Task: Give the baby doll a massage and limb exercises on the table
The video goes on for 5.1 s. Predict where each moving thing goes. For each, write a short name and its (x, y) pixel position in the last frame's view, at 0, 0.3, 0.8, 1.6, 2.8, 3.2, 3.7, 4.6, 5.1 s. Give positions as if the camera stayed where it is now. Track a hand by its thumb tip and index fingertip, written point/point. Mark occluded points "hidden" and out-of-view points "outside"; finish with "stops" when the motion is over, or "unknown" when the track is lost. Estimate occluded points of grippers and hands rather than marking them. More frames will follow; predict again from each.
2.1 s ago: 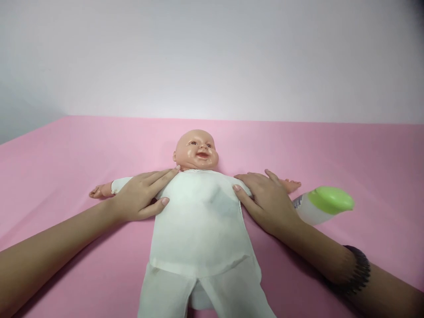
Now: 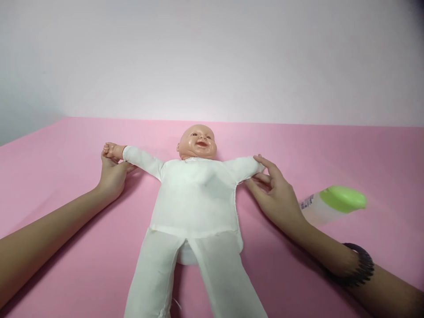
left hand: (139, 164)/(121, 151) (142, 167)/(142, 162) (146, 158)/(155, 162) (129, 156)/(127, 158) (128, 154)/(129, 154) stops
right hand: (243, 179)/(252, 158) (264, 165)/(267, 162) (276, 157)/(276, 160) (290, 171)/(295, 170) (286, 171)/(289, 170) stops

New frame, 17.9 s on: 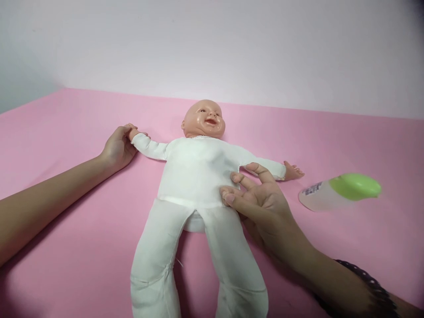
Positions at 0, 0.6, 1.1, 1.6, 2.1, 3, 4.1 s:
left hand: (134, 128)/(134, 130) (133, 129)/(134, 130) (134, 129)/(134, 131) (139, 131)/(130, 136) (145, 130)/(140, 130) (133, 127)/(135, 132) (172, 127)/(163, 127)
right hand: (223, 196)/(246, 171) (223, 194)/(246, 175) (234, 177)/(254, 167) (263, 159)/(260, 161) (286, 138)/(277, 141) (286, 153)/(291, 152) (233, 130)/(232, 130)

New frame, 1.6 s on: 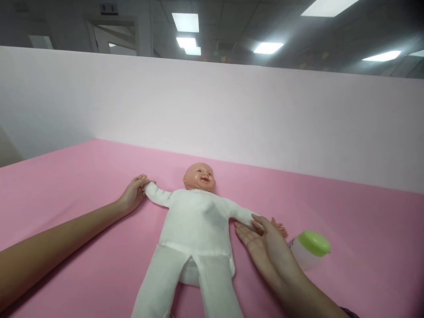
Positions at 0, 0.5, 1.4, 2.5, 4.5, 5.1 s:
baby doll with white cloth body: (197, 227) (198, 227) (198, 228) (195, 219) (194, 220) (196, 225)
left hand: (152, 181)/(144, 183) (157, 181)/(152, 179) (147, 177)/(147, 180) (176, 179)/(169, 178) (174, 176)/(168, 176) (161, 185)/(162, 175)
right hand: (248, 213)/(248, 215) (261, 197)/(257, 199) (267, 210)/(270, 209) (224, 186)/(223, 186) (226, 181)/(226, 185) (242, 201)/(238, 187)

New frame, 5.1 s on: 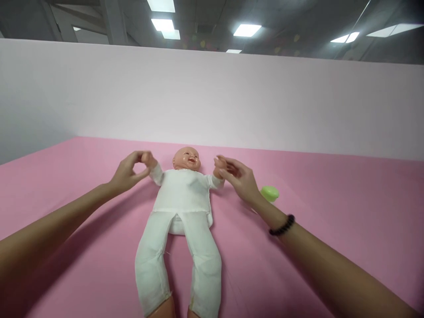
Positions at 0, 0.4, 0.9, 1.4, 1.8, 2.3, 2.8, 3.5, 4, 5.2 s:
baby doll with white cloth body: (183, 195) (182, 194) (183, 193) (184, 199) (185, 204) (185, 208) (185, 209) (184, 204) stops
left hand: (150, 168)/(150, 160) (158, 163)/(153, 165) (125, 195)/(112, 184) outside outside (163, 192)/(165, 179) outside/(51, 288) outside/(51, 293) (153, 196)/(155, 179) (85, 309)/(76, 277)
right hand: (216, 171)/(214, 161) (209, 160)/(211, 165) (239, 177)/(238, 181) (237, 180)/(237, 183) (239, 180)/(241, 177) (194, 189)/(185, 171) unknown

